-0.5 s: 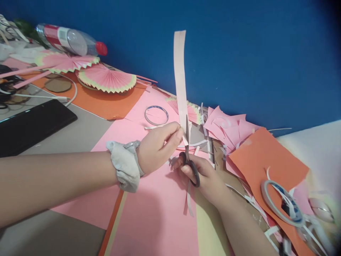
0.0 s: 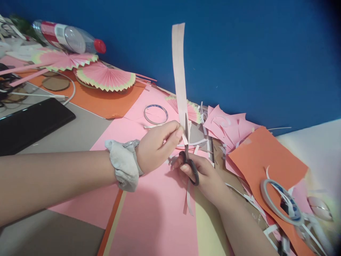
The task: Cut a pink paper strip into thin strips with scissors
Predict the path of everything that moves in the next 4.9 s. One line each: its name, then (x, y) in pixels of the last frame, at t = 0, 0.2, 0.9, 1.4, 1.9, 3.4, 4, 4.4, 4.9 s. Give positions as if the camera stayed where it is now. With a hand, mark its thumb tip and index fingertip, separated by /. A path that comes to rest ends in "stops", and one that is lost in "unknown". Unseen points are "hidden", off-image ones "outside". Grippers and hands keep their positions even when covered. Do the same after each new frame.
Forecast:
pink paper strip: (180, 84) (181, 85) (182, 86) (181, 84) (183, 85) (187, 85) (182, 85) (180, 88) (179, 89)

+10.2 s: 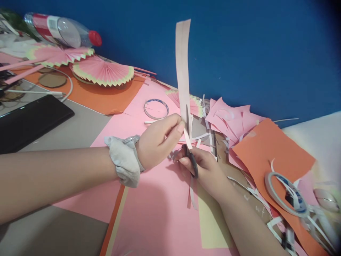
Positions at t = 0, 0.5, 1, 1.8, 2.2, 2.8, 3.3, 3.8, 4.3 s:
pink paper strip: (183, 86) (184, 88) (184, 94) (184, 93) (185, 102) (187, 95) (187, 95) (186, 99) (184, 103)

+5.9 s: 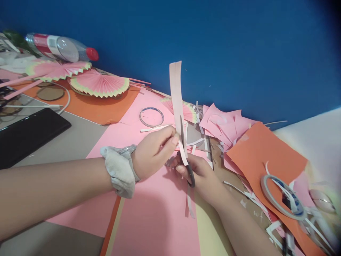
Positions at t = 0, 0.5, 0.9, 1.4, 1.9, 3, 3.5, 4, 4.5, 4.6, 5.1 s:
pink paper strip: (178, 114) (179, 115) (180, 115) (180, 115) (181, 116) (178, 119) (179, 119) (179, 120) (180, 121) (180, 121) (177, 130)

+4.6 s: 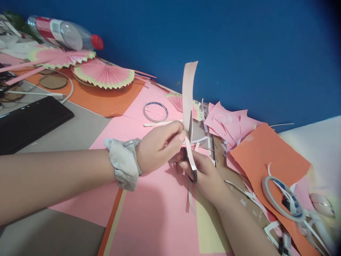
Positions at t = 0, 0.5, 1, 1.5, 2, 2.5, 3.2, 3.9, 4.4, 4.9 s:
pink paper strip: (187, 116) (183, 126) (180, 128) (181, 131) (181, 131) (179, 130) (180, 130) (180, 132) stops
left hand: (184, 133)/(175, 145) (182, 132)/(175, 144) (180, 131)/(173, 146) (181, 133)/(174, 147) (178, 132)/(171, 144) (177, 129)/(170, 143) (176, 129)/(169, 143) (178, 130)/(171, 143) (177, 133)/(171, 145) (176, 130)/(171, 143)

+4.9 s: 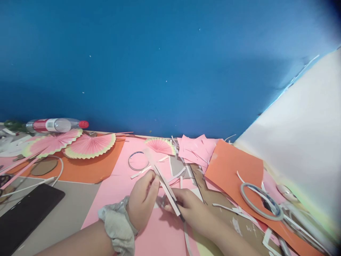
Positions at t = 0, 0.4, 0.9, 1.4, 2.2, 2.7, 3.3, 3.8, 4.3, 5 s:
pink paper strip: (160, 179) (161, 180) (161, 180) (161, 181) (163, 184) (164, 186) (165, 187) (165, 189) stops
right hand: (166, 208)/(175, 209) (166, 206)/(175, 209) (165, 207)/(174, 210) (166, 206)/(174, 209) (166, 206)/(173, 210) (163, 204)/(170, 210) (163, 204)/(168, 209) (164, 207)/(172, 211) stops

